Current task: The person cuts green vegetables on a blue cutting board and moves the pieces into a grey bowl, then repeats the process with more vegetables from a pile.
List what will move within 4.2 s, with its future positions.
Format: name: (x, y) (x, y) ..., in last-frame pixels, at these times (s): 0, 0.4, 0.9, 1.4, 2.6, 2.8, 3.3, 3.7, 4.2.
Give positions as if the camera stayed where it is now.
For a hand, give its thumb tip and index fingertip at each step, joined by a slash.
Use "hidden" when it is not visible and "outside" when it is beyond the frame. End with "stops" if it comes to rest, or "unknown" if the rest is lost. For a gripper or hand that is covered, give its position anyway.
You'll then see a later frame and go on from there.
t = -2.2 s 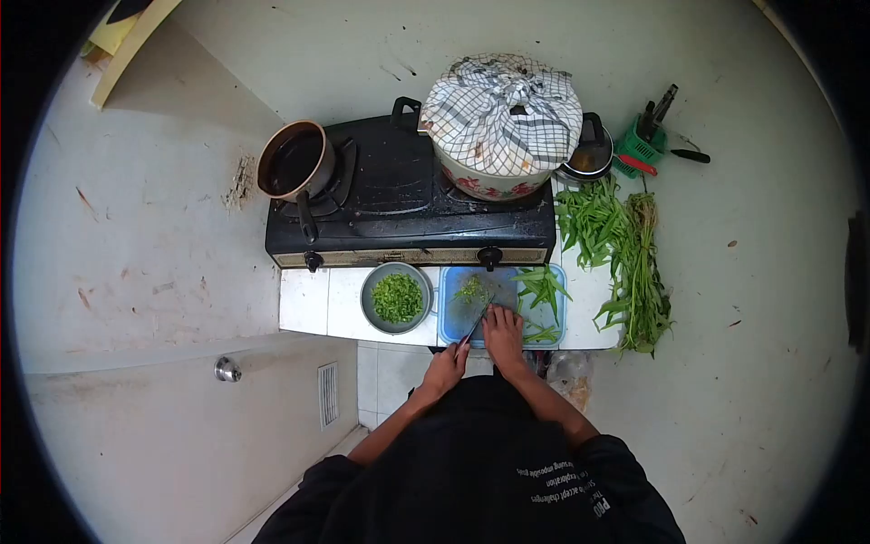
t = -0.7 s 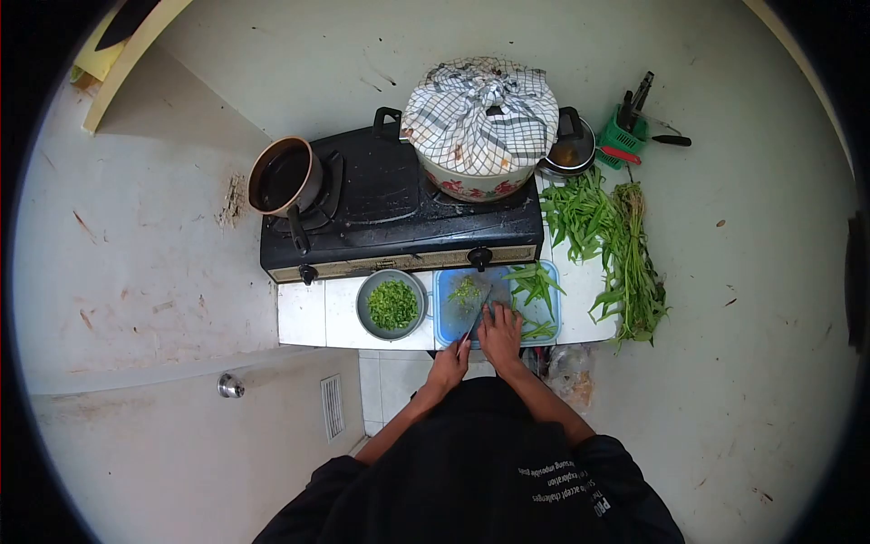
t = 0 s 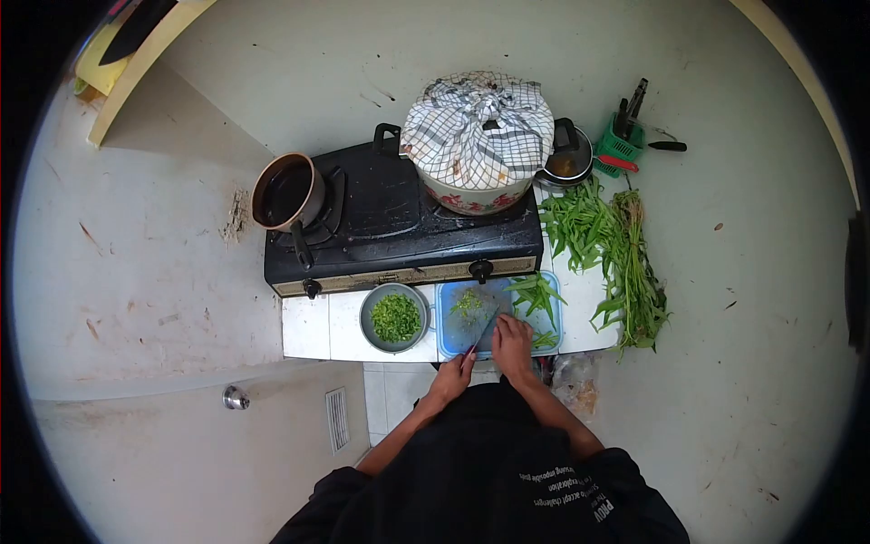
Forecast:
kitchen knife: (483, 330) (464, 314) (464, 313) (459, 316) (467, 321) (468, 318) stops
green vegetable stems: hidden (516, 327) (521, 315) (479, 327) (492, 314) stops
left hand: (471, 354)/(467, 356) (458, 336)/(452, 346) (458, 338)/(452, 351) (455, 337)/(450, 352) (459, 348)/(452, 355) (462, 342)/(455, 349) (463, 346)/(457, 352) (463, 342)/(457, 349) (467, 339)/(461, 344)
right hand: (498, 330)/(499, 318) (523, 321)/(525, 314) (516, 312)/(517, 306) (479, 330)/(484, 324) (494, 320)/(493, 313) stops

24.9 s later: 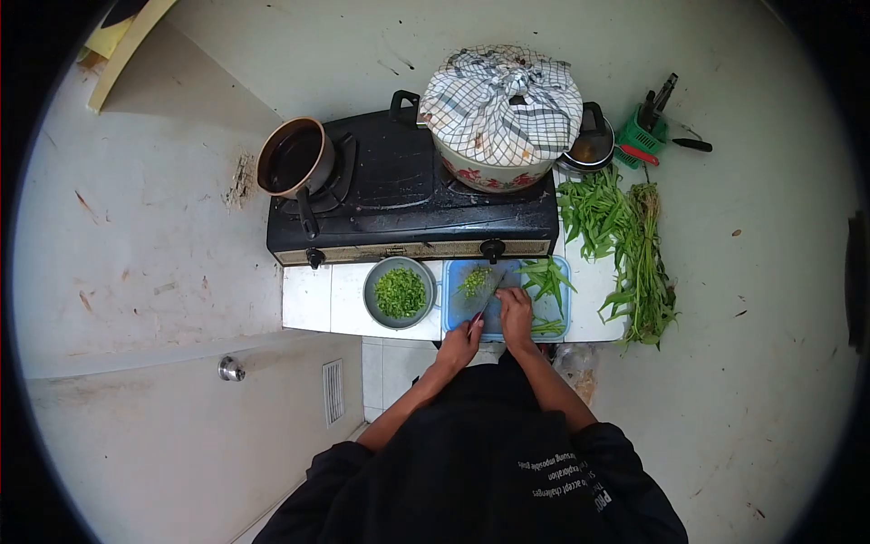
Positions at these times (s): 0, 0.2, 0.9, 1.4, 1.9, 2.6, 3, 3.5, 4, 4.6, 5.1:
left hand: (480, 322)/(471, 329) (479, 325)/(470, 330) (469, 331)/(461, 335) (473, 332)/(464, 336) (470, 331)/(460, 336) (478, 331)/(472, 338) (475, 339)/(466, 343) (475, 328)/(467, 334) stops
right hand: (503, 297)/(499, 292) (504, 297)/(500, 292) (506, 298)/(500, 292) (505, 299)/(500, 294) (506, 307)/(499, 294) (497, 308)/(499, 294) stops

